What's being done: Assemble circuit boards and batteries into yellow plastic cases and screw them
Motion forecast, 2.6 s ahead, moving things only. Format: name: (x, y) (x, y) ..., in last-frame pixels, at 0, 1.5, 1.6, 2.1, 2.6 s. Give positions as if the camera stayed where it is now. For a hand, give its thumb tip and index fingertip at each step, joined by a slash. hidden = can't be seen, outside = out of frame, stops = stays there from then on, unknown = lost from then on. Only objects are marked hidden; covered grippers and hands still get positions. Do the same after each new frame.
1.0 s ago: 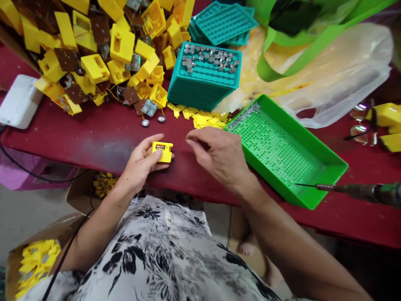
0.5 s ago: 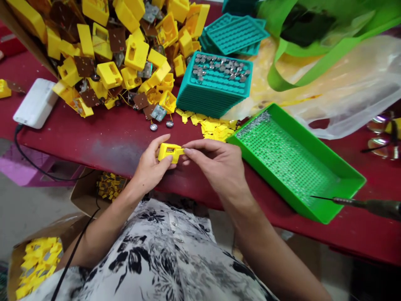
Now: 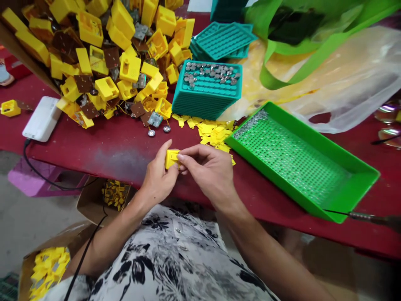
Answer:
yellow plastic case: (173, 159) (204, 162) (212, 163) (225, 164) (225, 162)
grey electric screwdriver: (383, 220) hidden hidden outside outside
small yellow battery cover: (174, 156) (206, 159) (214, 160) (227, 162) (226, 160)
left hand: (175, 162)/(171, 141) (223, 169)/(203, 149) (232, 172)/(210, 149) (247, 172)/(223, 152) (245, 169)/(222, 151)

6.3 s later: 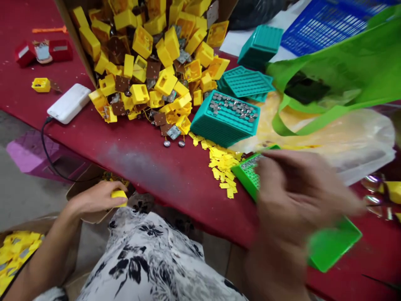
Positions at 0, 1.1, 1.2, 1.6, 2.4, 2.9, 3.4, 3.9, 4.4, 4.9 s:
yellow plastic case with wired parts: (183, 125) (186, 132) (188, 142) (191, 151) (175, 139) (164, 141) (180, 165) (185, 173) stops
small grey and brown circuit board: (174, 132) (172, 144) (172, 152) (179, 163) (188, 147) (175, 142) (179, 140) (191, 154) (188, 159) (186, 159)
small round wired speaker: (182, 143) hidden hidden (198, 170) (204, 141) (188, 128) (189, 167) (190, 177) stops
left hand: (126, 196)/(125, 194) (189, 125)/(184, 126) (186, 140)/(185, 136) (188, 146)/(187, 142) (170, 143)/(178, 145) (158, 136)/(167, 141) (186, 179)/(182, 152) (189, 170)/(188, 162) (198, 180)/(189, 165) (197, 177)/(190, 166)
right hand: (252, 158)/(253, 151) (191, 154)/(184, 155) (197, 161)/(190, 158) (208, 170)/(201, 167) (205, 143)/(198, 142) (188, 130)/(186, 130) (192, 168)/(187, 167) (195, 177)/(188, 177) (196, 181)/(188, 184) (199, 187)/(189, 186)

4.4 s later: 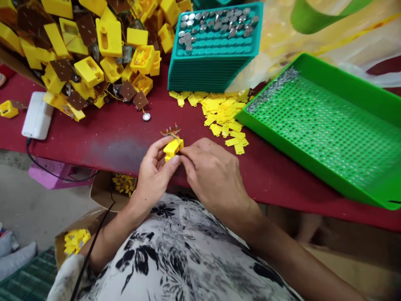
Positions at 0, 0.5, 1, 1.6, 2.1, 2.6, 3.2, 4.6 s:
yellow plastic case with wired parts: (173, 150) (171, 151) (158, 150) (163, 152) (163, 151) (159, 158) (150, 164) (134, 167)
small grey and brown circuit board: (170, 132) (168, 133) (154, 133) (159, 131) (160, 132) (161, 138) (149, 135) (137, 174)
small round wired speaker: (175, 154) (176, 155) (172, 155) (168, 155) (165, 159) (162, 162) hidden hidden
left hand: (180, 154)/(171, 139) (178, 152)/(171, 140) (173, 151)/(158, 139) (163, 155)/(164, 139) (170, 158)/(165, 142) (176, 163)/(166, 146) (161, 165)/(156, 151) (133, 172)/(140, 154)
right hand: (185, 155)/(179, 160) (186, 161)/(178, 162) (193, 164)/(185, 151) (181, 159)/(172, 157) (172, 157)/(169, 160) (165, 119)/(168, 137) (148, 138)/(153, 132) (151, 171)/(136, 173)

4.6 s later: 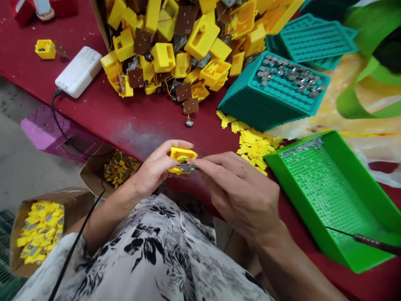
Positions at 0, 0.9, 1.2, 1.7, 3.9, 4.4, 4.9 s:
yellow plastic case with wired parts: (182, 160) (192, 167) (194, 170) (196, 174) (214, 164) (259, 180) (270, 182)
small grey and brown circuit board: (187, 167) (202, 171) (205, 175) (203, 180) (214, 164) (258, 180) (269, 183)
left hand: (184, 163)/(190, 149) (198, 172)/(204, 151) (202, 172)/(208, 152) (208, 187)/(215, 160) (221, 165)/(214, 148) (265, 182)/(259, 164) (283, 186)/(269, 169)
right hand: (202, 169)/(188, 166) (212, 169)/(211, 166) (215, 173)/(213, 170) (214, 177)/(204, 177) unknown

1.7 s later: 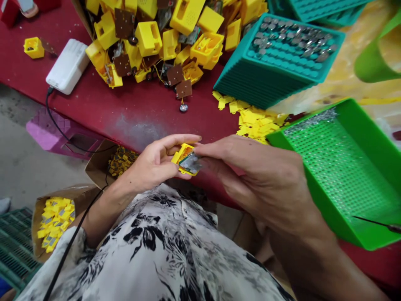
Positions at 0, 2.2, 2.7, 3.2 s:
yellow plastic case with wired parts: (185, 159) (206, 148) (251, 159) (264, 161)
small grey and brown circuit board: (190, 163) (206, 148) (250, 160) (264, 161)
left hand: (196, 170)/(204, 143) (211, 148)/(207, 132) (256, 160)/(252, 144) (278, 163)/(265, 148)

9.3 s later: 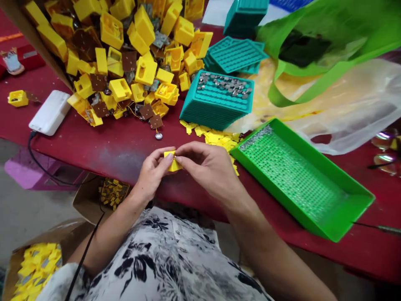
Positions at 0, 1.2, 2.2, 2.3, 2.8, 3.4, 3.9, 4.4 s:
silver button battery: hidden (170, 161) (164, 152) (164, 152) hidden hidden hidden hidden
silver button battery: hidden hidden (209, 86) (208, 96) (192, 153) hidden hidden (173, 161)
left hand: (177, 154)/(176, 151) (169, 158)/(175, 152) (162, 150)/(168, 145) (162, 150)/(168, 145) (175, 154)/(174, 148) (177, 156)/(176, 149) (178, 161)/(183, 155) (181, 161)/(178, 153)
right hand: (177, 157)/(173, 156) (179, 158)/(195, 156) (206, 88)/(204, 88) (206, 96)/(206, 96) (192, 152)/(193, 148) (178, 158)/(179, 156) (174, 161)/(185, 155) (212, 162)/(208, 161)

